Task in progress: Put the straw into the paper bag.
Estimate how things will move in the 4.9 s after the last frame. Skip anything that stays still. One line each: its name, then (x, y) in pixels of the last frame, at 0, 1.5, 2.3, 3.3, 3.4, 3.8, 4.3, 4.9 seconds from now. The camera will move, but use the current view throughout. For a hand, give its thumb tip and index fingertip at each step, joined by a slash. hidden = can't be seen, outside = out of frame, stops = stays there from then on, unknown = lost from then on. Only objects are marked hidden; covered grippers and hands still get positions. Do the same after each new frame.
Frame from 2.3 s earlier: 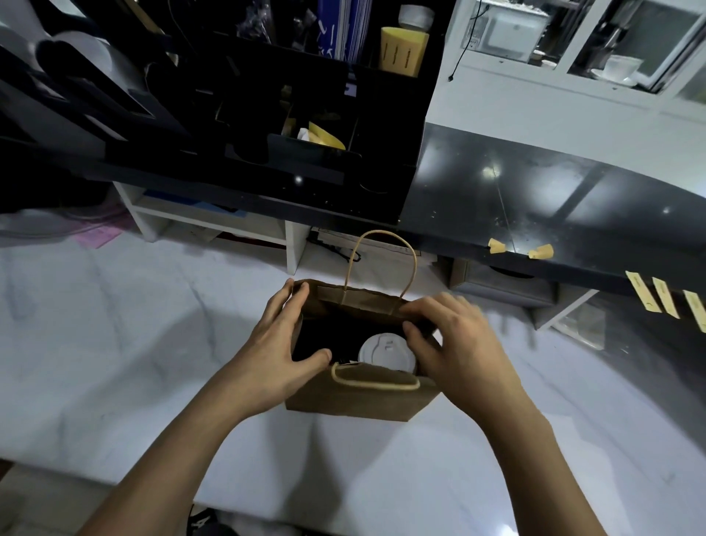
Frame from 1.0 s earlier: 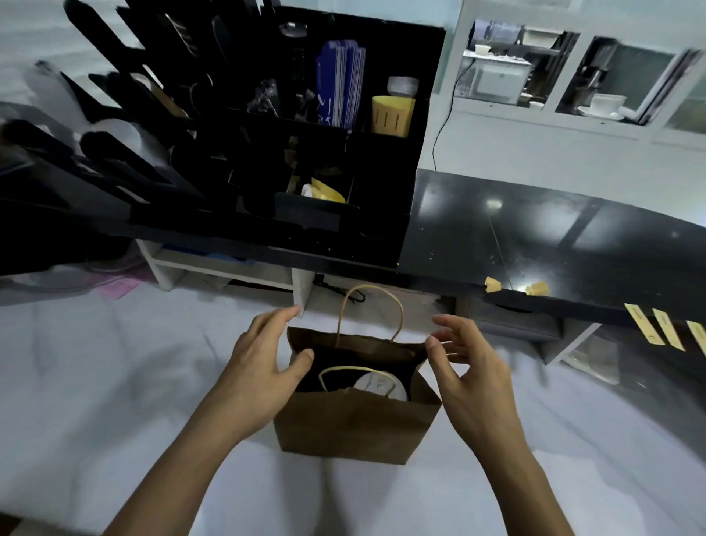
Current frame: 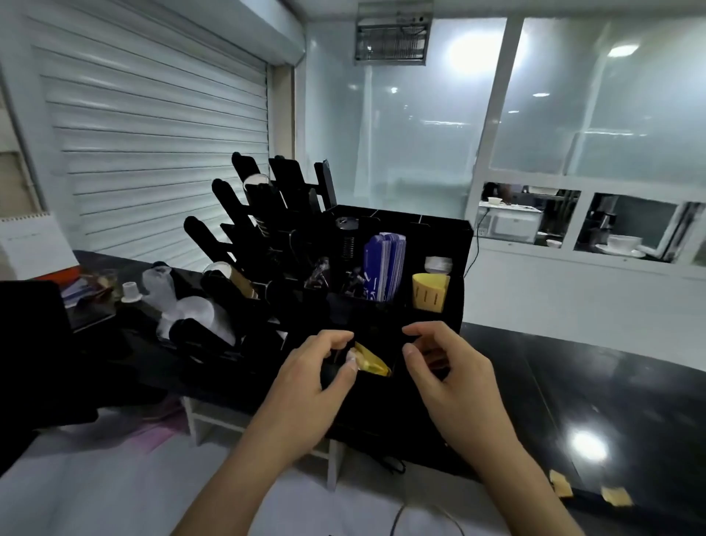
wrapped black straws: hidden hidden hidden (354, 271) (356, 266) (354, 249) (366, 265) (393, 355)
left hand: (352, 358)/(357, 329) (337, 269)/(339, 261) (334, 262)/(335, 255) (334, 257)/(336, 251) (335, 253)/(337, 246) (348, 226)/(350, 217) (360, 235)/(363, 220) (385, 315)/(382, 307)
right hand: (405, 348)/(402, 329) (347, 284)/(349, 273) (346, 279)/(348, 273) (363, 255)/(353, 246) (365, 246)/(356, 236) (362, 223)/(363, 214) (367, 227)/(370, 215) (399, 337)/(387, 337)

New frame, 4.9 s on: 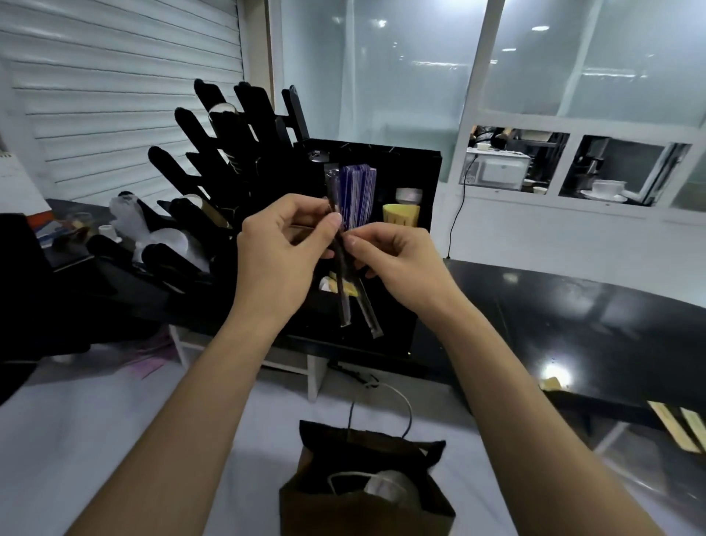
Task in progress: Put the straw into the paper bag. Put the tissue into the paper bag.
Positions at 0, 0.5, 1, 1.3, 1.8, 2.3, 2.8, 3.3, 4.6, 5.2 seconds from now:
brown paper bag: (366, 486) (366, 486) (366, 486) (366, 486) (360, 509) (358, 506) (369, 504) (420, 517) outside outside
wrapped black straws: (345, 256) (361, 318) (400, 396) (401, 422) (359, 440) hidden hidden hidden hidden hidden
left hand: (336, 218)/(332, 209) (357, 275)/(351, 270) (325, 400)/(332, 388) (340, 464)/(334, 444) (337, 516)/(327, 421) (337, 524)/(325, 409) (349, 514)/(334, 408) (404, 520)/(383, 414) (433, 534)/(418, 430) (431, 532)/(420, 434)
right hand: (352, 242)/(341, 243) (365, 321)/(361, 315) (400, 397)/(403, 393) (397, 427)/(401, 427) (370, 450)/(365, 439) (370, 452)/(371, 444) (394, 448)/(390, 442) (481, 475)/(475, 469) outside outside

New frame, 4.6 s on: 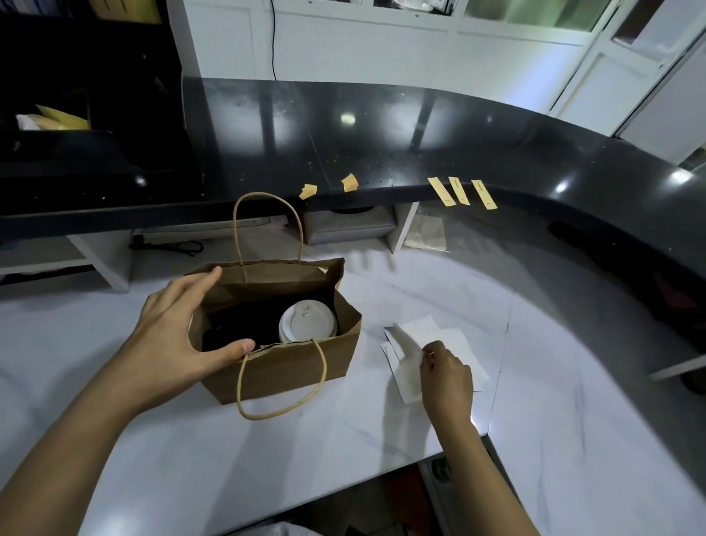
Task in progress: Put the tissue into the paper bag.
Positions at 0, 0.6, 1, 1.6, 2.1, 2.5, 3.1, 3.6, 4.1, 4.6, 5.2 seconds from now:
brown paper bag: (276, 334) (276, 334) (274, 332) (276, 331) (276, 331) (274, 332) (271, 332) (265, 334) (258, 341) (250, 350) (253, 352)
white tissue: (430, 348) (428, 347) (424, 340) (423, 338) (419, 339) (418, 338) (402, 350) (417, 297) (284, 254) (241, 336) (246, 323)
left hand: (246, 345)/(218, 265) (246, 344)/(221, 267) (246, 345)/(221, 268) (245, 344)/(221, 268) (245, 343)/(221, 268) (244, 345)/(220, 269) (245, 346)/(221, 270) (242, 353)/(220, 274) (242, 356)/(214, 271) (240, 363)/(198, 272) (214, 337)/(196, 281)
right hand: (437, 359)/(431, 359) (419, 377)/(421, 367) (426, 370)/(424, 378) (422, 367)/(422, 375) (430, 363)/(424, 362) (410, 361)/(416, 361) (435, 372)/(428, 339) (432, 313)/(425, 303) (324, 290)/(308, 279) (270, 331)/(251, 335) (330, 284)/(325, 283)

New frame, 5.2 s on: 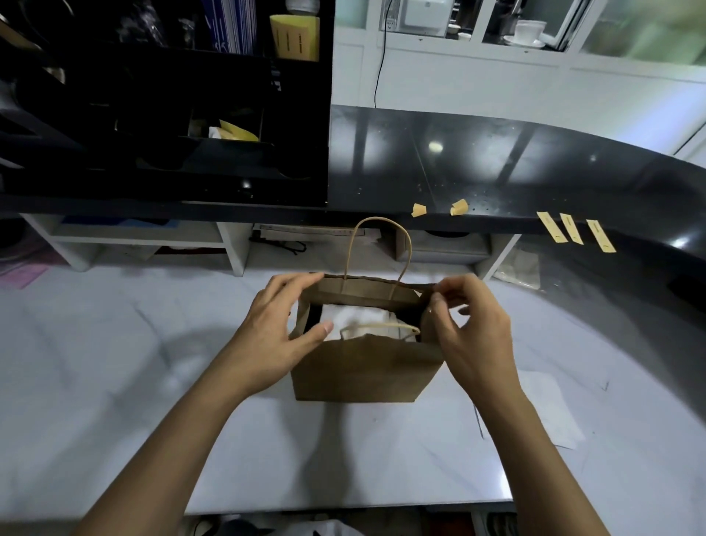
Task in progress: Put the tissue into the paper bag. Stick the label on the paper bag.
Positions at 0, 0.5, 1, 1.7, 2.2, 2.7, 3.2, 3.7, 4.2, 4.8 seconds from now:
brown paper bag: (366, 345) (360, 341) (355, 342) (354, 344) (348, 333) (339, 323) stops
tan sticker label: (419, 210) (419, 210) (419, 210) (419, 210) (419, 210) (419, 210) (419, 202) (422, 227) (408, 272) (301, 308)
left hand: (331, 325)/(323, 273) (323, 345)/(290, 271) (305, 338)/(301, 284) (302, 320)/(308, 308) (297, 307)/(303, 296) (286, 300)/(291, 286) (286, 304)/(289, 289) (286, 305)/(291, 292) (286, 305)/(286, 294) (285, 312)/(290, 299)
right hand: (437, 298)/(434, 296) (436, 297)/(414, 309) (403, 320)/(403, 314) (412, 313)/(413, 299) (402, 292)/(402, 283) (431, 213)/(412, 236) (415, 208)/(405, 216) (419, 234)/(411, 234) (409, 269)/(392, 277) (298, 301)/(288, 318)

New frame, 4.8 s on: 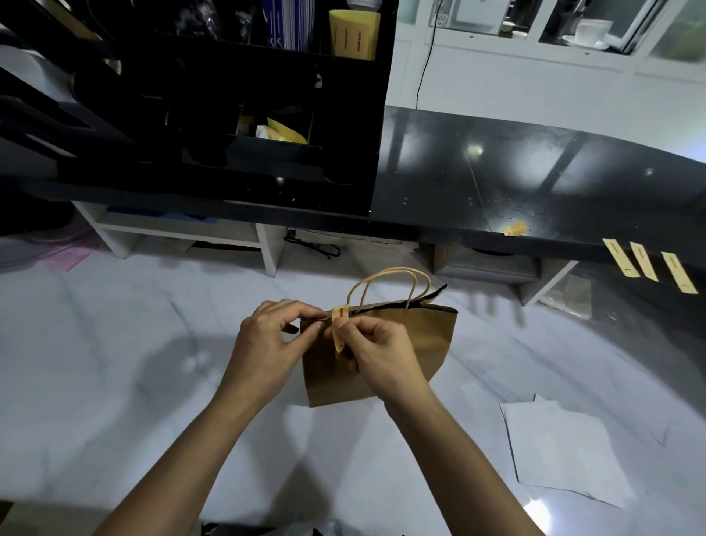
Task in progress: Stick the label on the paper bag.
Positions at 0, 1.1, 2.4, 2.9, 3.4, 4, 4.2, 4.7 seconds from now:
brown paper bag: (377, 351) (371, 350) (372, 351) (371, 352) (345, 351) (333, 347) stops
tan sticker label: (340, 328) (327, 330) (325, 330) (324, 326) (300, 328) (304, 320) (305, 318) (309, 311)
left hand: (321, 328)/(327, 315) (314, 328)/(329, 313) (322, 320)/(327, 320) (326, 326)/(329, 316) (298, 316)/(304, 313) (277, 310)/(278, 297) (308, 319)/(310, 311) (373, 312)/(359, 250)
right hand: (336, 318)/(324, 337) (319, 322)/(318, 341) (331, 337)/(343, 344) (332, 338)/(344, 348) (375, 317)/(383, 322) (396, 319)/(398, 284) (396, 314)/(398, 290) (402, 313)/(403, 300)

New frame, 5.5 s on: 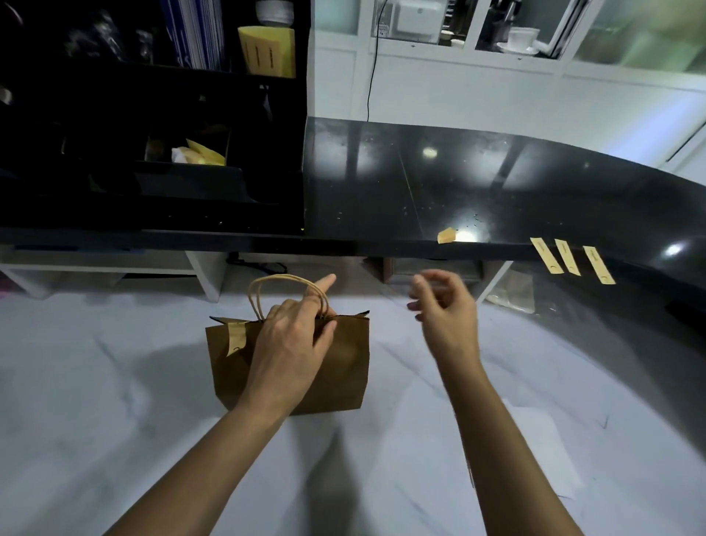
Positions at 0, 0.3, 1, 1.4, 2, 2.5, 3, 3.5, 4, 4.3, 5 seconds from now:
tan sticker label: (447, 235) (446, 236) (420, 252) (382, 297) (349, 322) (346, 327) (349, 329) stops
left hand: (333, 323)/(327, 284) (333, 324)/(329, 297) (334, 327)/(334, 308) (334, 325)/(337, 313) (332, 326)/(332, 315) (333, 318)/(347, 304) (335, 317)/(346, 309) (348, 315)/(348, 317) (346, 318)/(347, 306) (323, 337)/(325, 298) (235, 349)/(203, 348)
right hand: (425, 275)/(427, 272) (471, 229)/(448, 232) (418, 250)/(426, 243) (384, 287)/(384, 283) (353, 312)/(381, 332) (354, 315)/(380, 334) (348, 325)/(370, 337) (352, 340)/(357, 339) stops

